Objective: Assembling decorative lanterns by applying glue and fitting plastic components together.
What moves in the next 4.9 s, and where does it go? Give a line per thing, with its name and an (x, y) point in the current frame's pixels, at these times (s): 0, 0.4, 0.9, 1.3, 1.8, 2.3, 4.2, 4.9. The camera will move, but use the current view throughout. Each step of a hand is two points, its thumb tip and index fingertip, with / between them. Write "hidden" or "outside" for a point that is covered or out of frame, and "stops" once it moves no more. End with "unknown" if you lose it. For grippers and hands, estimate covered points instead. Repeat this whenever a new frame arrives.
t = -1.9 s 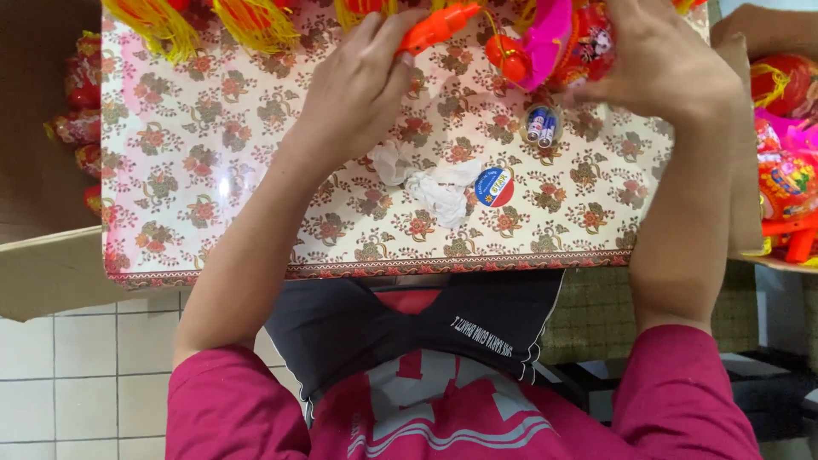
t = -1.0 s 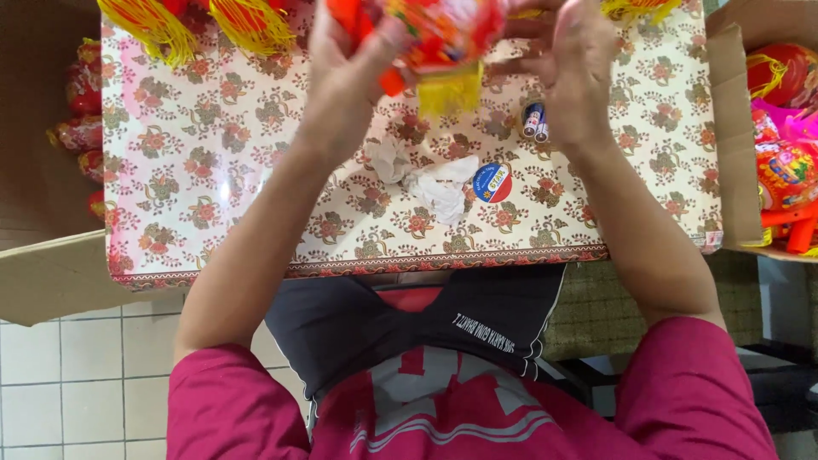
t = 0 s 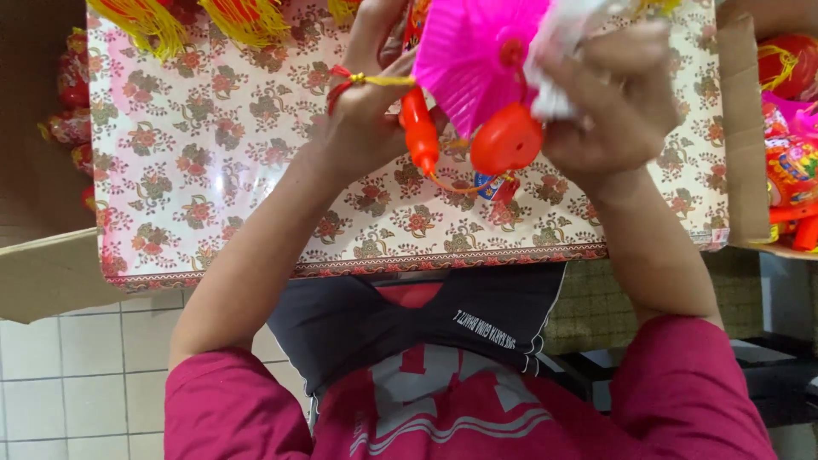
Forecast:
small red lantern with pink canopy: (467, 54) (476, 62) (468, 51) (474, 50) (484, 63) (456, 42) (459, 38) (459, 71)
crumpled white tissue: (562, 51) (593, 38) (559, 35) (550, 17) (522, 39) (534, 36) hidden (519, 39)
left hand: (465, 107)/(458, 59) (463, 84)/(450, 8) (458, 80)/(448, 3) (465, 84)/(492, 59) (490, 94)/(469, 10) (464, 56)/(469, 15) (459, 77)/(435, 13) (436, 65)/(445, 41)
right hand: (562, 58)/(572, 39) (565, 56)/(592, 33) (569, 32)/(564, 27) (543, 33)/(544, 26) (514, 63)/(533, 60) (539, 58)/(551, 54) unknown

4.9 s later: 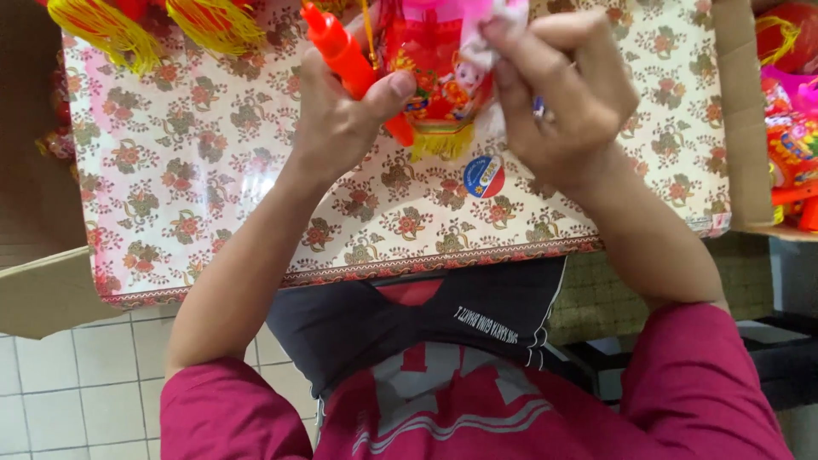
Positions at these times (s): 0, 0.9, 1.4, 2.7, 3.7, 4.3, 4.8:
small red lantern with pink canopy: (436, 70) (419, 81) (417, 81) (411, 62) (400, 79) (407, 56) (393, 59)
crumpled white tissue: (492, 36) (463, 66) (481, 68) (454, 99) (455, 65) (433, 101) (441, 56)
left hand: (410, 67)/(420, 39) (375, 71)/(388, 41) (353, 58)/(372, 83) (352, 32)/(367, 24) (344, 21)/(384, 20) (358, 20)/(403, 50) (337, 24)/(404, 25)
right hand: (489, 60)/(491, 31) (484, 68)/(477, 54) (488, 65)/(485, 63) (452, 112)/(459, 109) (472, 68)/(468, 52) (451, 116)/(444, 115) (462, 73)/(451, 64)

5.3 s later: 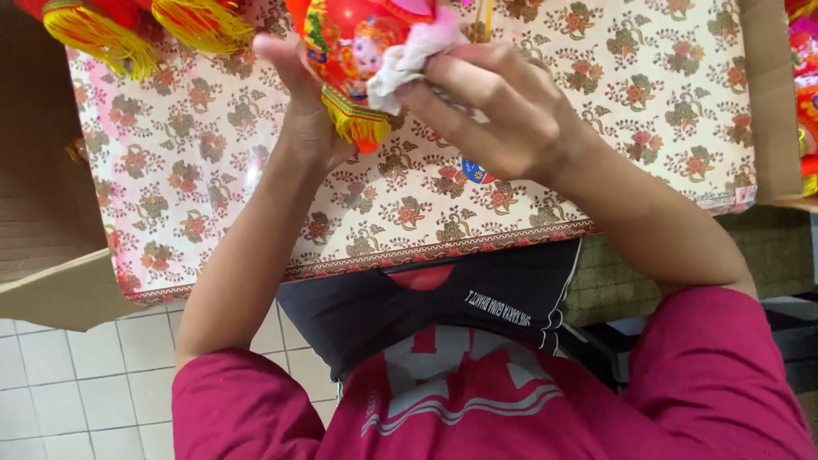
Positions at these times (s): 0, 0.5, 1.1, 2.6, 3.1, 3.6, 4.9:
small red lantern with pink canopy: (364, 46) (382, 57) (363, 58) (717, 17) outside outside hidden
crumpled white tissue: (409, 64) (444, 61) (456, 34) (413, 45) stops
left hand: (275, 45)/(409, 1) (314, 30)/(387, 21) (270, 45)/(362, 2) (612, 9)/(573, 73) unknown
right hand: (411, 86)/(406, 80) (436, 75)/(436, 75) (461, 57)/(433, 43) (655, 88)/outside outside outside outside

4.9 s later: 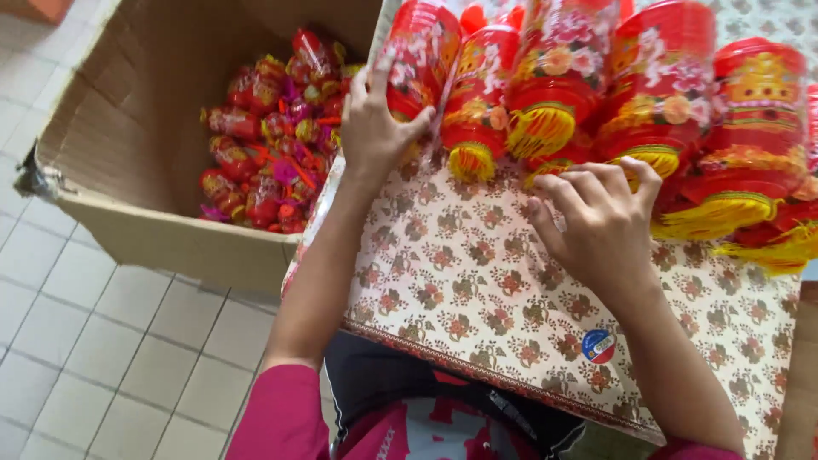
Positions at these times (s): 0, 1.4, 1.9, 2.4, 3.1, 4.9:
large red floral cylindrical lantern: (417, 59) (340, 147) (309, 139) (317, 140) (358, 113) (561, 298)
left hand: (430, 110)/(386, 55) (285, 162)/(276, 123) (265, 143)/(247, 106) (260, 158)/(273, 115) (254, 105)/(315, 90) (492, 264)/(488, 216)

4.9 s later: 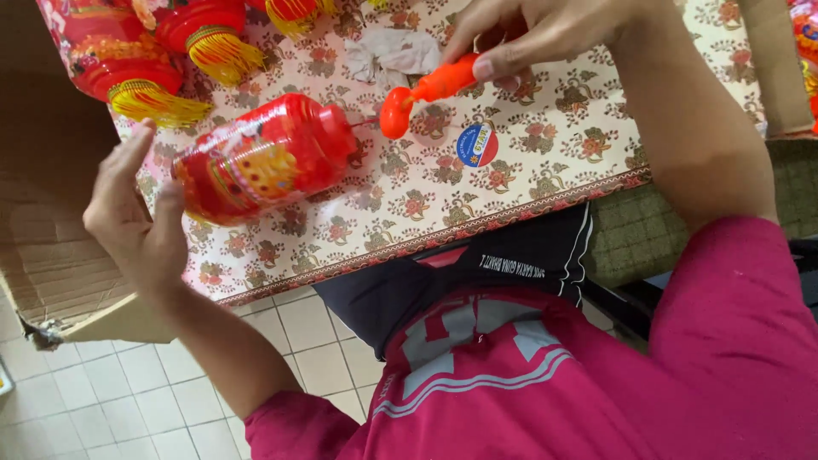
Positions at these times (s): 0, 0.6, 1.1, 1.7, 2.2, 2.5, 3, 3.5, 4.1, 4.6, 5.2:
large red floral cylindrical lantern: (259, 158) (210, 114) (198, 124) stops
orange handle tube: (479, 66) (439, 85) (424, 80) (418, 83) (406, 74) (422, 52) (402, 118) (276, 130) (391, 118) (380, 113) (383, 130)
blue and white AA battery: (486, 73) (486, 73) (486, 73) (486, 73) (486, 73) (486, 73) (486, 73) (486, 73) (487, 62) (447, 25) (410, 99)
left hand: (177, 179)/(154, 129) (403, 107)/(385, 79) (392, 108)/(373, 75) (380, 110)/(369, 85) (362, 101)/(362, 81) (358, 92)/(352, 69) (414, 140)/(387, 70) (267, 136)/(273, 108) (420, 122)/(401, 86) (422, 122)/(384, 92) (426, 120)/(386, 117)
right hand: (474, 71)/(433, 71) (406, 96)/(410, 80) (416, 80)/(416, 71) (410, 96)/(416, 67) (398, 97)/(401, 54) (416, 53)/(400, 25) (408, 142)/(399, 100) (445, 20)/(473, 18) (488, 80)/(486, 52) (476, 47)/(510, 8) (423, 100)/(446, 77)

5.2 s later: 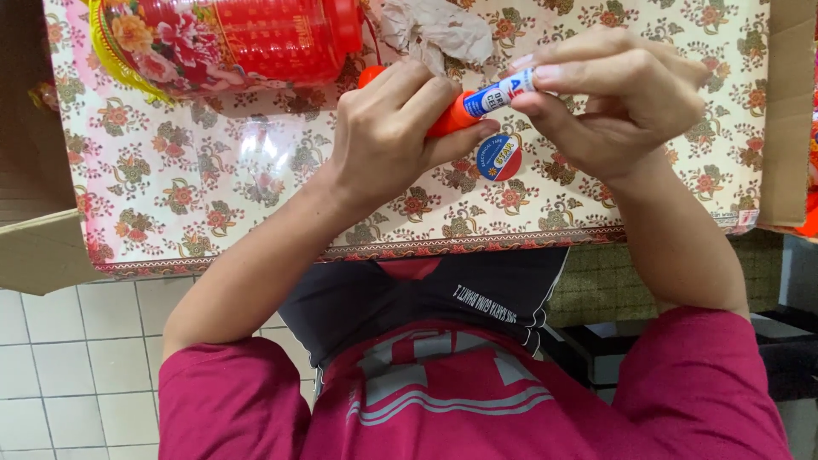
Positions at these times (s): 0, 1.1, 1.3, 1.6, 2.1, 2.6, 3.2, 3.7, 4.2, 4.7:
orange handle tube: (441, 120) (444, 122) (441, 119) (442, 118) (446, 94) (526, 25) (497, 53) (509, 74) (501, 82) (503, 90)
blue and white AA battery: hidden (540, 67) (544, 52) (494, 98) (454, 85) (522, 0) hidden hidden hidden hidden
left hand: (498, 125)/(447, 106) (501, 135)/(441, 118) (498, 130)/(432, 114) (496, 115)/(432, 109) (458, 124)/(447, 74) (466, 78)/(418, 3) (460, 70)/(458, 31) (458, 78)/(465, 49) (456, 79)/(469, 58) (467, 96)/(479, 75)
right hand: (512, 100)/(548, 82) (548, 75)/(545, 55) (550, 49)/(573, 20) (487, 118)/(520, 85) (446, 125)/(454, 50) (529, 39)/(508, 3) (476, 51)/(483, 14) (491, 72)/(489, 49) (477, 92)/(480, 62) (491, 62)/(474, 55)

